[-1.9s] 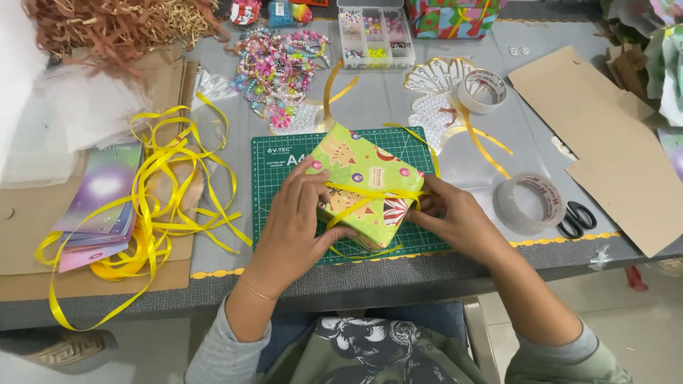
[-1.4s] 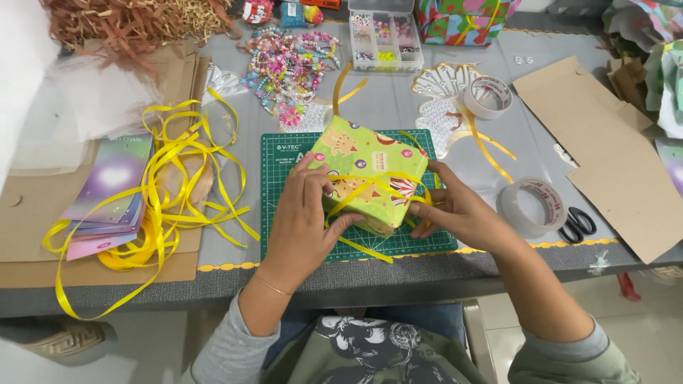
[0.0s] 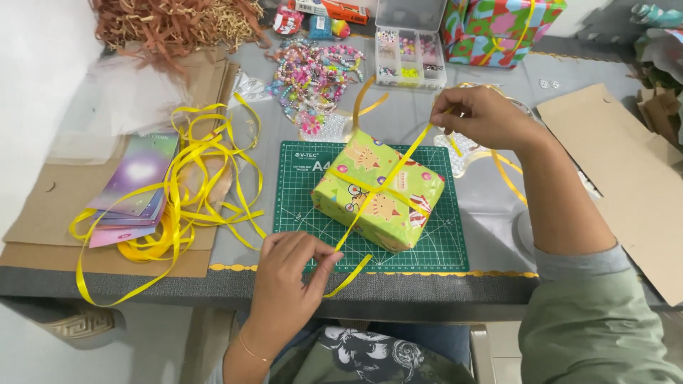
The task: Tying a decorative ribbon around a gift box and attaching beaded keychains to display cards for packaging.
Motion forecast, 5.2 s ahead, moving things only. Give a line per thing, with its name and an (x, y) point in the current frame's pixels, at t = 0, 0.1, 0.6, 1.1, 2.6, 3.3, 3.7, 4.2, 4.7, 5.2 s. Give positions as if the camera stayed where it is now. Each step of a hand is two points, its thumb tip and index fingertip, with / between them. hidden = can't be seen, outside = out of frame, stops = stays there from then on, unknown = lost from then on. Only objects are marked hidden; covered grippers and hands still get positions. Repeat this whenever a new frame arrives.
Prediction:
length of yellow satin ribbon: (378, 190) (377, 190) (380, 173) (379, 174) (374, 182) (366, 179) (365, 179) (372, 178) stops
left hand: (340, 254)/(329, 264) (347, 263)/(334, 271) (361, 241)/(344, 223) (343, 207)/(347, 209) (349, 216)/(345, 218) (328, 211)/(336, 223) (350, 211)/(351, 220) (374, 181)/(375, 188) (368, 176)/(368, 182) (365, 177)/(368, 179)
right hand: (435, 119)/(436, 124) (431, 117)/(433, 123) (432, 116)/(419, 107) (393, 165)/(388, 165) (396, 150)/(397, 143) (395, 153)/(393, 144) (393, 158)/(388, 152) (389, 155)/(382, 150) (414, 153)/(408, 158) (411, 172)/(417, 179)

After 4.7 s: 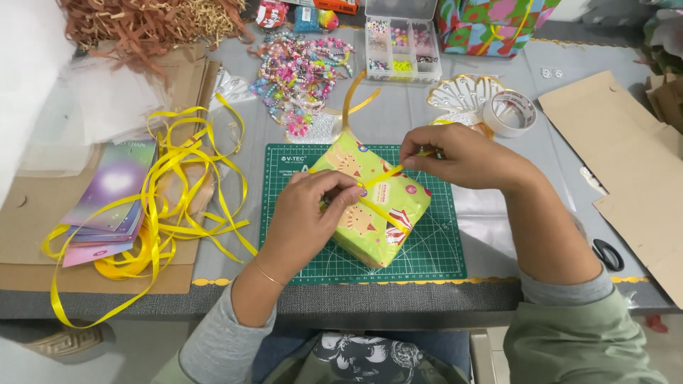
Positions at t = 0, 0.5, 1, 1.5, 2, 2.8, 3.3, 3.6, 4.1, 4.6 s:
right hand: (409, 160)/(403, 165) (405, 184)/(412, 191) (403, 178)/(409, 188) (379, 190)/(375, 189) (375, 193)/(369, 191) (377, 192)/(360, 181) (373, 196)/(359, 177) (370, 200)/(357, 176) (366, 190)/(361, 179) (370, 185)/(358, 163)

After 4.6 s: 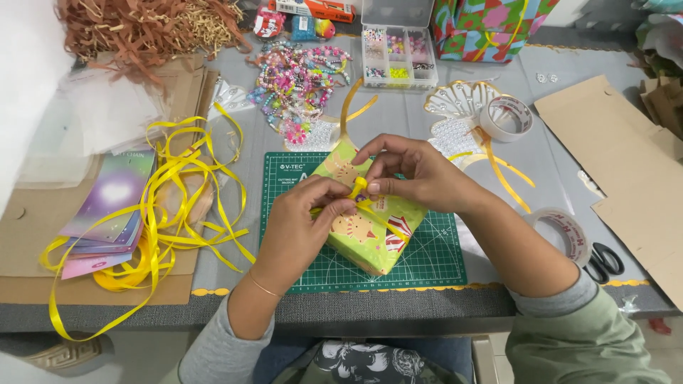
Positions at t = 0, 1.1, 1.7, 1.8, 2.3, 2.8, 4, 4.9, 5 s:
left hand: (354, 201)/(353, 198) (350, 194)/(348, 195) (359, 199)/(350, 191) (366, 201)/(352, 192) (352, 189)/(353, 197) (347, 190)/(355, 203) (353, 197)/(351, 198) (363, 234)/(359, 234) (364, 238)/(361, 242)
right hand: (367, 192)/(355, 170) (361, 192)/(358, 196) (355, 188)/(349, 185) (354, 189)/(349, 184) (356, 195)/(353, 177) (362, 203)/(356, 199) (357, 204)/(357, 197) (351, 160)/(349, 161) (349, 160)/(346, 159)

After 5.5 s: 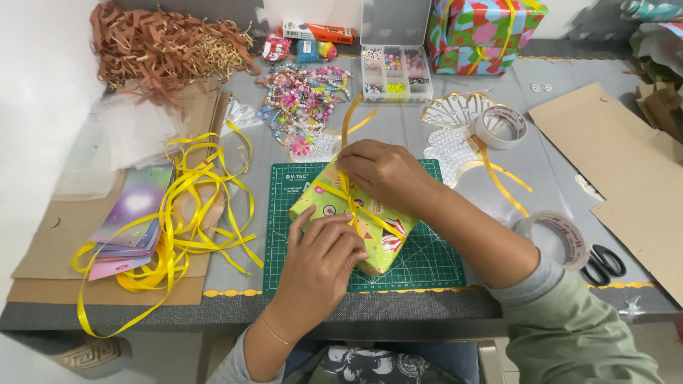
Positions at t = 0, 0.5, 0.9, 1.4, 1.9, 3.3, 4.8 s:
left hand: (363, 248)/(358, 254) (338, 173)/(339, 146) (342, 170)/(345, 152) (342, 172)/(350, 152) (338, 170)/(341, 170) (320, 159)/(322, 160) (318, 163)/(322, 159)
right hand: (346, 169)/(339, 164) (389, 217)/(390, 167) (399, 160)/(388, 143) (355, 265)/(345, 240) (355, 264)/(355, 262) (361, 237)/(391, 246) (383, 253)/(380, 241)

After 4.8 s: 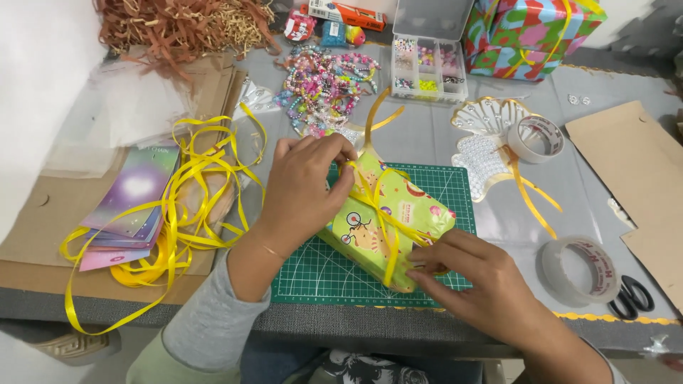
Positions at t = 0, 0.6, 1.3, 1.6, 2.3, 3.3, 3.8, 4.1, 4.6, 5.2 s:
green patterned gift box: (386, 220) (388, 236) (388, 236) (388, 236) (388, 236) (373, 229) (373, 215) (368, 205) (386, 181) (663, 85)
length of yellow satin ribbon: (378, 208) (382, 219) (383, 216) (386, 210) (382, 216) (367, 210) (372, 200) (371, 194) (395, 161) (676, 67)
left hand: (347, 166)/(352, 162) (403, 172)/(412, 176) (377, 277)/(353, 266) (351, 275)/(347, 265) (342, 284)/(327, 281) (331, 230)/(320, 193) (324, 227)/(282, 181) (329, 227)/(296, 177) (305, 220)/(291, 177) (312, 234)/(307, 208)
right hand: (413, 275)/(410, 261) (352, 336)/(337, 318) (393, 171)/(393, 163) (415, 166)/(411, 162) (430, 150)/(409, 166) (421, 196)/(402, 192) (425, 197)/(422, 182) (429, 198)/(423, 177) (455, 179)/(435, 171) outside

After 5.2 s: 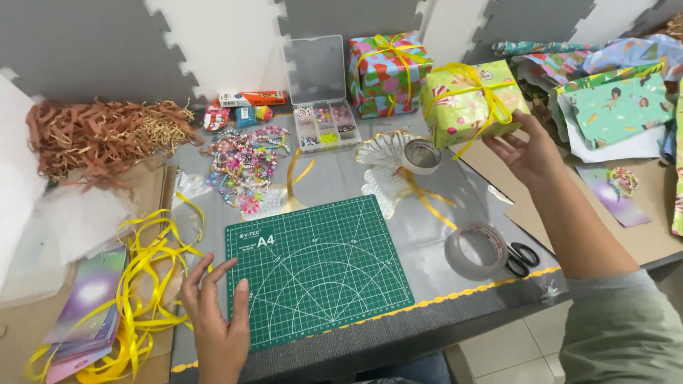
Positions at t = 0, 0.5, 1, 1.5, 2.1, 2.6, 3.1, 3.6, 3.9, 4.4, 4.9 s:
green patterned gift box: (475, 102) (467, 86) (449, 85) stops
length of yellow satin ribbon: (478, 89) (470, 72) (451, 71) stops
left hand: (242, 283)/(237, 264) (237, 270)/(221, 252) (249, 256)/(234, 241) (253, 260)/(240, 244) (288, 276)/(283, 261) (293, 334)/(268, 297) (291, 336)/(270, 299) (293, 336)/(275, 295) (291, 328)/(273, 290) (293, 318)/(275, 288) (298, 321)/(280, 299)
right hand: (515, 113)/(514, 113) (494, 89)/(496, 95) (473, 78)/(473, 91) (471, 77)/(476, 91) (468, 118)/(478, 112) (369, 335)/(362, 289) (358, 333)/(368, 289) (365, 326)/(372, 288) (361, 323)/(369, 282) (379, 290)/(375, 281) (384, 271)/(383, 270)

